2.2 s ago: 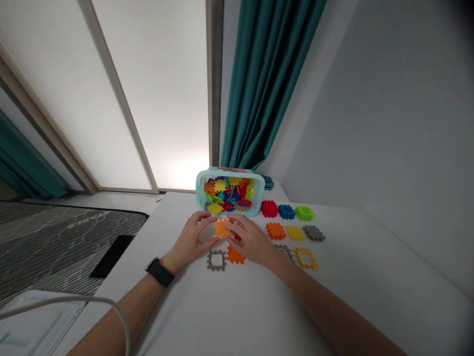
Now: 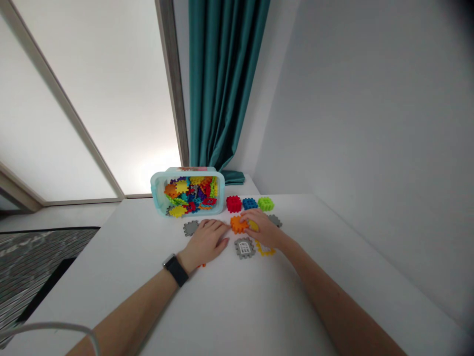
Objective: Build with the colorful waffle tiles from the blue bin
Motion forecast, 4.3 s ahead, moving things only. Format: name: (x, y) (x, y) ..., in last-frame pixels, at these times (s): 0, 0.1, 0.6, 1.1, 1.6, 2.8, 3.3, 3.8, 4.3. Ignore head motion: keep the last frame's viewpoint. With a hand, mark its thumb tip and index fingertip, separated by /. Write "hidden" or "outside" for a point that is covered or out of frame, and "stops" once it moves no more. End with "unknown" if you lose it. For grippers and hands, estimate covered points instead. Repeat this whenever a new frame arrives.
left hand: (227, 241)/(231, 232) (227, 240)/(231, 232) (235, 238)/(230, 218) (233, 237)/(229, 222) (234, 233)/(233, 220) (233, 228)/(235, 226) (233, 229)/(236, 225) (232, 230)/(235, 225) (227, 227)/(231, 220)

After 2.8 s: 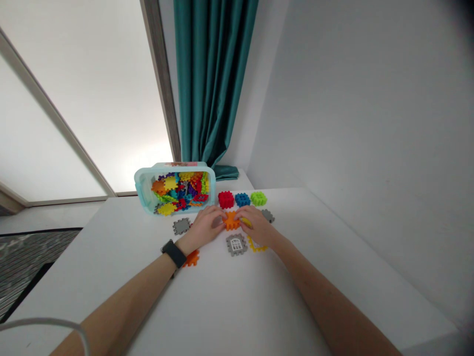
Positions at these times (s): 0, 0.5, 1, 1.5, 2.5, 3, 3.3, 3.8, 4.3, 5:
yellow square waffle tile: (167, 209) (167, 209) (167, 209) (167, 209) (167, 209) (167, 209) (166, 208) (169, 212) (179, 226) (170, 236)
left hand: (224, 225)/(227, 222) (224, 225)/(227, 221) (223, 227)/(227, 221) (219, 224)/(222, 217) (167, 248)/(177, 234) (160, 236)/(167, 225) (160, 236)/(169, 222) (161, 240)/(170, 222) (162, 261)/(178, 237) (169, 248)/(162, 231)
right hand: (241, 224)/(235, 223) (241, 225)/(234, 224) (242, 225)/(235, 224) (239, 224)/(230, 223) (187, 251)/(180, 240) (181, 256)/(175, 242) (181, 255)/(175, 243) (184, 254)/(176, 242) (188, 248)/(177, 234) (184, 251)/(172, 240)

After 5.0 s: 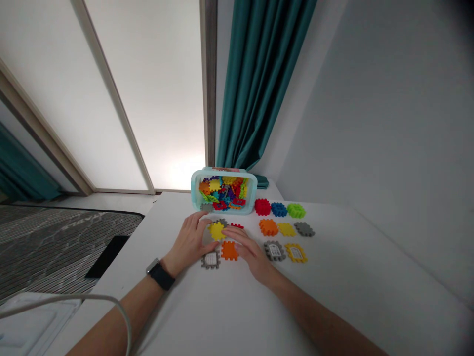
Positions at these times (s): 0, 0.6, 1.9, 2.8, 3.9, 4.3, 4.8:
yellow square waffle tile: (217, 230) (220, 233) (222, 238) (220, 241) (221, 241) (221, 242) (224, 234)
left hand: (216, 241)/(212, 224) (214, 243)/(215, 228) (216, 248)/(219, 231) (209, 240)/(217, 234) (214, 249)/(219, 231) stops
right hand: (235, 244)/(222, 233) (233, 248)/(224, 233) (233, 248)/(224, 238) (232, 249)/(223, 244) (229, 253)/(224, 246) (233, 247)/(226, 246) (232, 245)/(228, 244)

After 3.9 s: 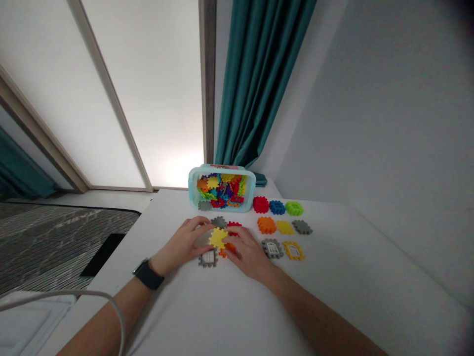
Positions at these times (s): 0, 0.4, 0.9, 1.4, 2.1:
yellow square waffle tile: (218, 238) (218, 240) (221, 232) (221, 232) (239, 234)
left hand: (211, 246)/(216, 229) (208, 244)/(218, 229) (216, 246)/(215, 227) (216, 244)/(216, 225) (233, 244)/(234, 225)
right hand: (226, 250)/(222, 243) (230, 245)/(223, 244) (229, 242)/(225, 242) (232, 242)/(226, 237) (248, 244)/(243, 237)

